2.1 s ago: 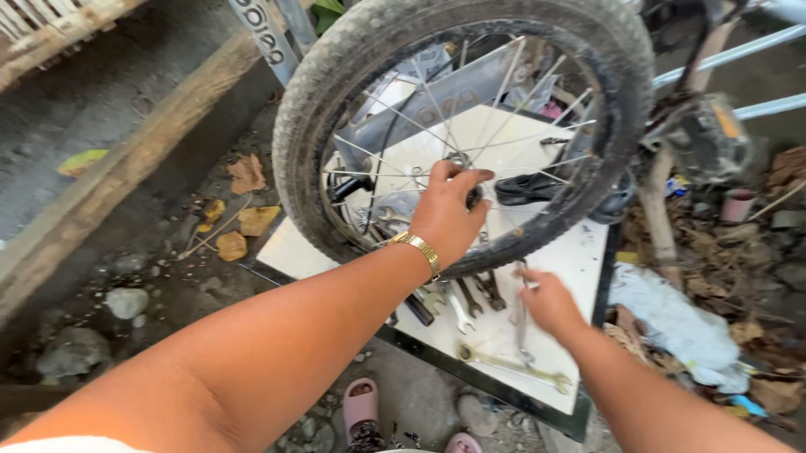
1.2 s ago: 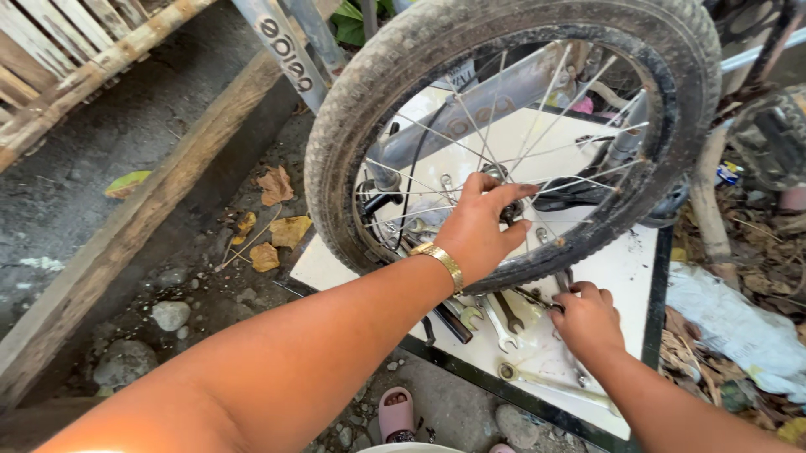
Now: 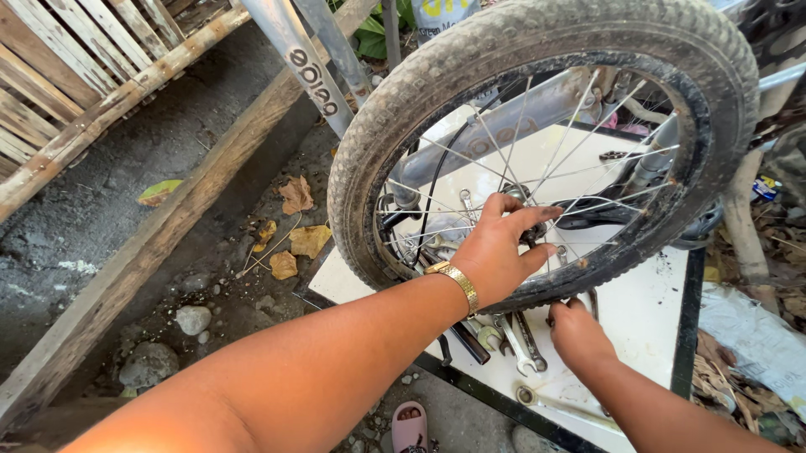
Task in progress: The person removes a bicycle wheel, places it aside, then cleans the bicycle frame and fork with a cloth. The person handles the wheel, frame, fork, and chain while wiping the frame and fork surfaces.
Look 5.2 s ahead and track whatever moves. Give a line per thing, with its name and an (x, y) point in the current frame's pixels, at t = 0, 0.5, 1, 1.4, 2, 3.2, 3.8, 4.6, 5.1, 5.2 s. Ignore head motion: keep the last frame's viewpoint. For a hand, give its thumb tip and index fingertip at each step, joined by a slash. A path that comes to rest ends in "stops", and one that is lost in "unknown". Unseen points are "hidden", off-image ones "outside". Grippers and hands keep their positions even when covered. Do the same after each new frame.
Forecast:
spoked bicycle wheel with dusty tire: (539, 164) (536, 162) (515, 169) (516, 161) (527, 163) stops
small metal axle nut: hidden hidden (539, 256) (536, 257) (547, 243) (551, 233) stops
left hand: (549, 254)/(560, 213) (502, 245)/(530, 220) (526, 261)/(517, 198) (533, 246)/(532, 208) (533, 232)/(538, 212) (542, 221)/(542, 207) stops
right hand: (559, 328)/(554, 320) (550, 335)/(555, 331) (550, 255)/(553, 253) (549, 255)/(550, 254) (548, 239)/(543, 240) (548, 243)/(559, 241) (544, 243)/(562, 246) (542, 240)/(556, 242) (565, 227)/(539, 258) (556, 233)/(550, 251)

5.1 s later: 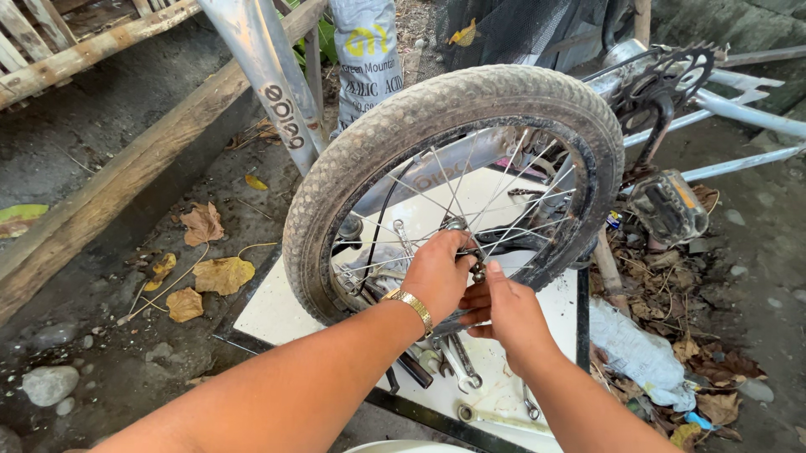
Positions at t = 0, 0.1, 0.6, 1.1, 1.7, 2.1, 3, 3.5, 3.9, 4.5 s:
left hand: (468, 259)/(469, 246) (468, 259)/(469, 246) (469, 257)/(469, 246) (470, 257)/(470, 247) (469, 260)/(468, 248) (469, 257)/(468, 246) (461, 234)/(438, 225) (451, 246)/(453, 228) (458, 256)/(424, 233) (491, 224)/(465, 226)
right hand: (488, 266)/(468, 294) (480, 272)/(476, 288) (487, 268)/(468, 290) (484, 268)/(466, 291) (470, 280)/(481, 282) (481, 268)/(470, 286) (463, 282)/(474, 282) stops

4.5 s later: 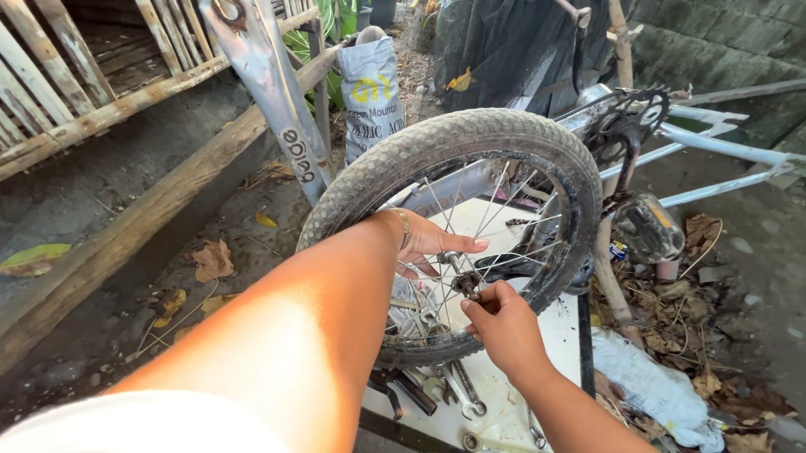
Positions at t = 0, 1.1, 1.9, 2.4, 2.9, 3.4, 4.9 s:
spoked bicycle wheel with dusty tire: (450, 242) (453, 246) (450, 259) (449, 259) (446, 259) stops
left hand: (487, 245)/(466, 250) (480, 242)/(472, 260) (470, 254)/(465, 271) (471, 256)/(465, 271) (470, 256)/(465, 272) (470, 257)/(462, 274) (468, 259)/(456, 279)
right hand: (465, 303)/(476, 308) (468, 300)/(482, 305) (474, 296)/(478, 327) (464, 305)/(489, 315) (485, 293)/(469, 316) (474, 298)/(476, 328) (453, 308)/(480, 312)

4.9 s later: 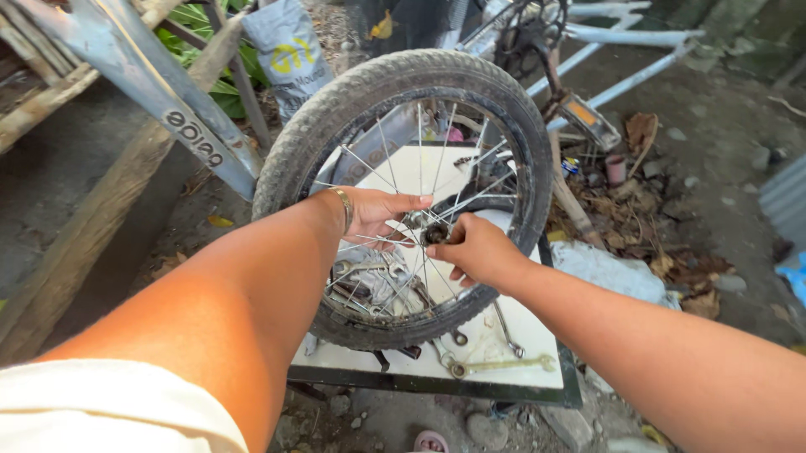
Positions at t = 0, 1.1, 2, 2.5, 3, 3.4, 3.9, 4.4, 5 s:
right hand: (428, 251)/(455, 248) (435, 243)/(459, 236) (435, 239)/(456, 246) (437, 246)/(456, 243) (437, 252)/(456, 238) (443, 236)/(459, 244) (433, 239)/(456, 239) (440, 249)/(452, 230) (436, 247)/(448, 227)

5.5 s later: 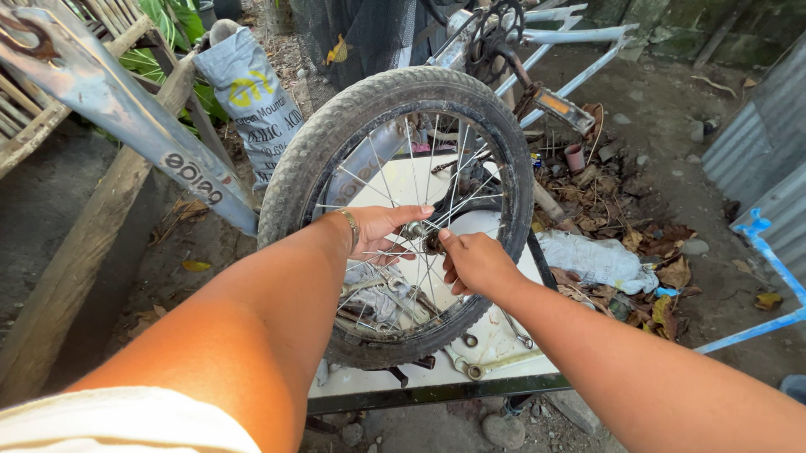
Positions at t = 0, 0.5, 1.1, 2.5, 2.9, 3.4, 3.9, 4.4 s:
right hand: (440, 234)/(451, 263) (438, 237)/(454, 257) (439, 247)/(456, 240) (441, 239)/(459, 248) (438, 253)/(462, 243) (439, 242)/(462, 247) (440, 229)/(445, 261) (441, 247)/(456, 238)

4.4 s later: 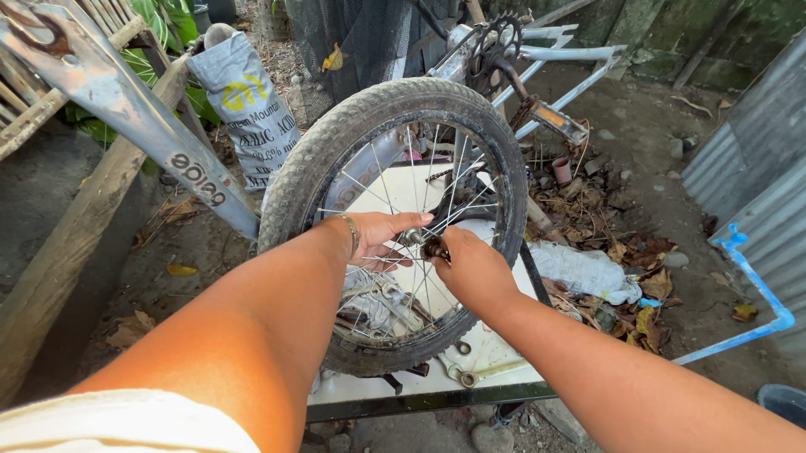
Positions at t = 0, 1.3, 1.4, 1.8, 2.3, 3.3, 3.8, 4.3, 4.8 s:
right hand: (435, 259)/(450, 250) (437, 257)/(448, 246) (437, 251)/(454, 256) (442, 242)/(457, 247) (439, 245)/(447, 269) (438, 252)/(449, 240) (450, 234)/(447, 259) (439, 244)/(455, 251) (445, 239)/(448, 258)

